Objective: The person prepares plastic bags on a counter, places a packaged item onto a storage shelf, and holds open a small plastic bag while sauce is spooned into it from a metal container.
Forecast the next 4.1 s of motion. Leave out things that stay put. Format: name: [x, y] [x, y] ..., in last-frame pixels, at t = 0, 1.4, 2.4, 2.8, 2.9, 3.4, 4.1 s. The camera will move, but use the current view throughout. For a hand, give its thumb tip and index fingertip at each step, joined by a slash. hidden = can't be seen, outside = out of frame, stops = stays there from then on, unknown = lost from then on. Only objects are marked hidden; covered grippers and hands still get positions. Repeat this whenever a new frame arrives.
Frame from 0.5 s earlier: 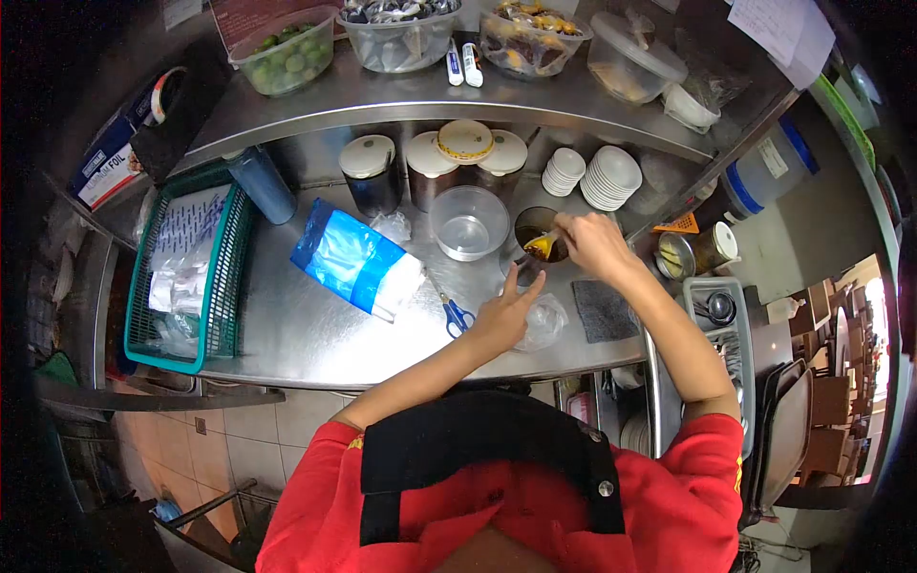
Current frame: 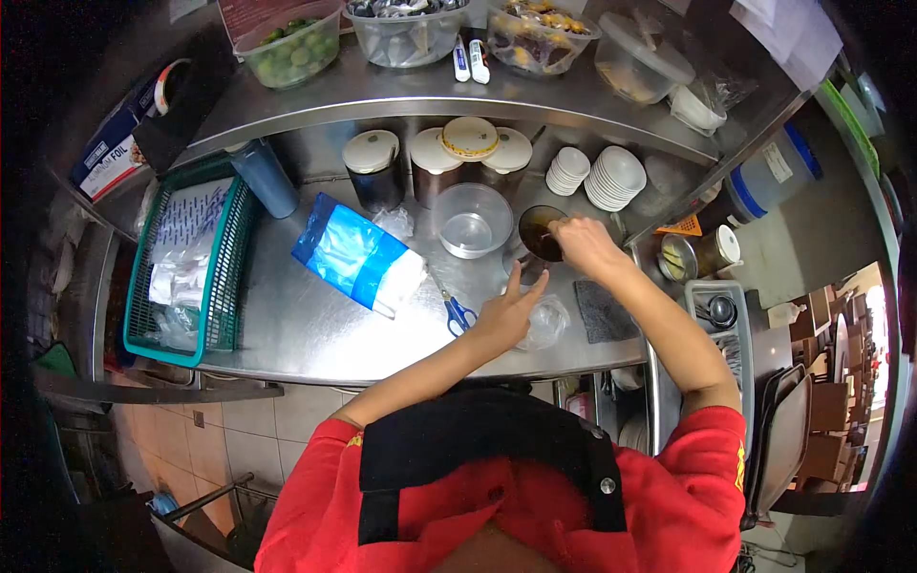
white plastic soup spoon: [549, 235] [559, 239] [543, 233] [549, 240] [551, 241] [558, 242] [566, 258]
small clear plastic bag: [543, 322] [532, 324] [516, 308] stops
left hand: [520, 318]/[546, 271] [511, 319]/[524, 292] [495, 320]/[503, 285] [498, 324]/[502, 277] stops
right hand: [567, 241]/[564, 236] [597, 237]/[584, 227] [557, 234]/[555, 230] [570, 227]/[566, 226] [577, 228]/[572, 228] [595, 234]/[588, 234] [610, 257]/[601, 256]

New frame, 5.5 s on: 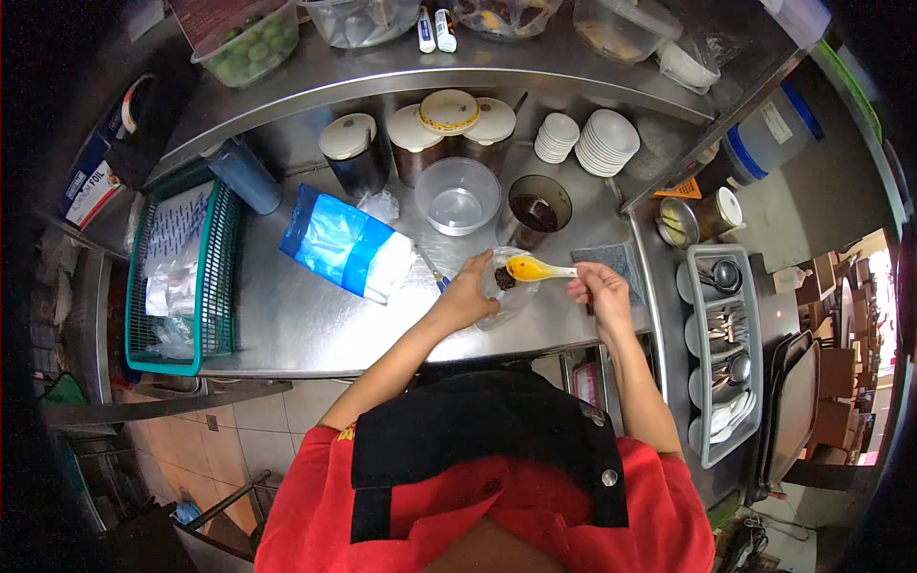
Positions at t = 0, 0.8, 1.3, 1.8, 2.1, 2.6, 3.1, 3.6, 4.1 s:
white plastic soup spoon: [540, 269] [532, 214] [550, 208] [539, 254] [524, 263] [515, 254] [526, 270] [550, 201] [540, 207]
right hand: [584, 268]/[577, 264] [555, 203]/[553, 200] [592, 200]/[584, 199] [586, 242]/[577, 241] [558, 263]/[555, 255] [556, 278]/[545, 263] [569, 273]/[563, 270] [591, 196]/[586, 191] [553, 206]/[554, 202]

